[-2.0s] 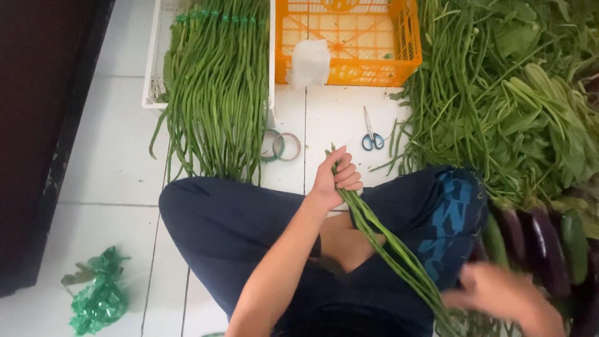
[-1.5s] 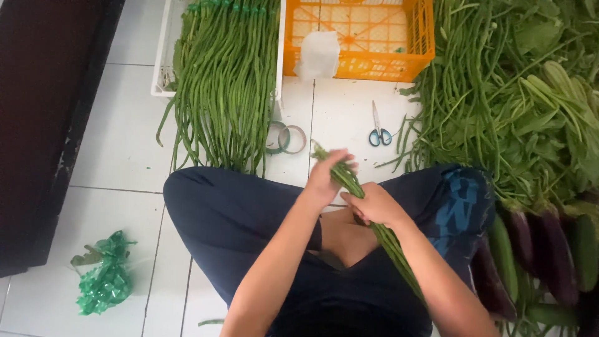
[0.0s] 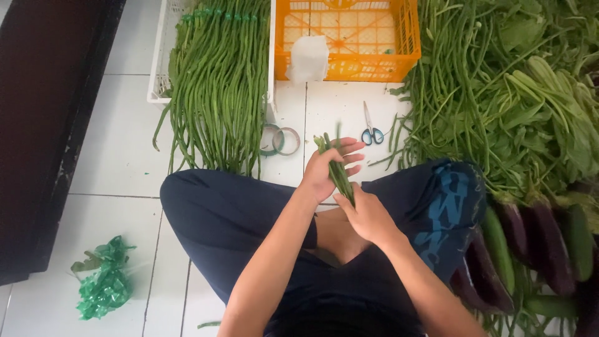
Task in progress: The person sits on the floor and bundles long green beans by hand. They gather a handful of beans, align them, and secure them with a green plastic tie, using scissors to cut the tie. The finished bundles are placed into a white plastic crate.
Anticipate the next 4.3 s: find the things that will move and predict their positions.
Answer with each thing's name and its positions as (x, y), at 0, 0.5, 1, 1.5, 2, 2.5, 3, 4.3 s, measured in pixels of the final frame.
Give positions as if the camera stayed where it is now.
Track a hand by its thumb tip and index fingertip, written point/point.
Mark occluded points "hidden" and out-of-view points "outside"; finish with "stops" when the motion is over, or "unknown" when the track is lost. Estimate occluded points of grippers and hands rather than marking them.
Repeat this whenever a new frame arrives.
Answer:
handful of long green beans: (347, 190) (379, 237) (345, 192) (371, 236) (368, 230) (390, 234) (383, 229) (366, 229)
left hand: (343, 156)/(353, 141) (344, 144)/(338, 149) (317, 128)/(320, 153) (332, 130)/(328, 159) (322, 128)/(316, 155) (348, 141)/(344, 159) (350, 139)/(340, 157) (311, 126)/(318, 153)
right hand: (337, 194)/(346, 194) (334, 198)/(349, 212) (335, 195)/(347, 196) (328, 207)/(341, 215) (344, 227)/(364, 237) (421, 295)/(436, 295) (387, 249)/(407, 220) (329, 190)/(336, 200)

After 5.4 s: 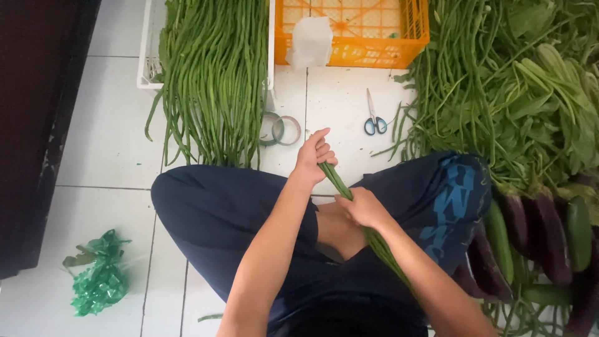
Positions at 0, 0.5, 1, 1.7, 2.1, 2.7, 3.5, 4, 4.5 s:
handful of long green beans: (374, 240) (373, 242) (366, 230) stops
thin roll of green tape: (286, 130) (286, 130) (283, 136) (315, 145) (321, 145) (321, 138) (318, 145) stops
left hand: (326, 128)/(311, 148) (331, 132)/(315, 151) (299, 146)/(300, 142) (321, 162)/(318, 157) (327, 162)/(325, 153) (325, 161)/(326, 148) (331, 164)/(332, 164) stops
right hand: (338, 198)/(346, 212) (323, 190)/(331, 188) (330, 183)/(330, 194) (335, 156)/(342, 140) (321, 160)/(327, 131) (321, 156)/(329, 132) (324, 149)/(334, 154) (326, 148)/(336, 158) (327, 148)/(337, 160)

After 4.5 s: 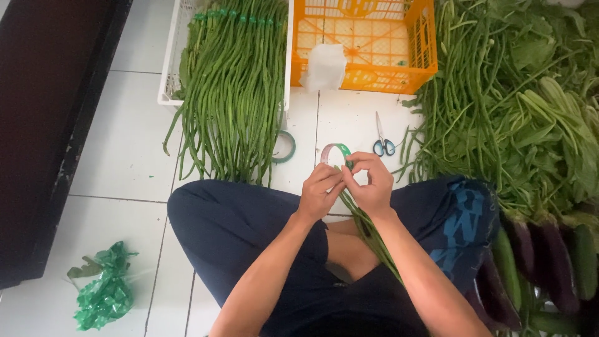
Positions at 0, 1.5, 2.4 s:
right hand: (343, 162)/(353, 174) (346, 163)/(355, 167) (357, 168)/(366, 173)

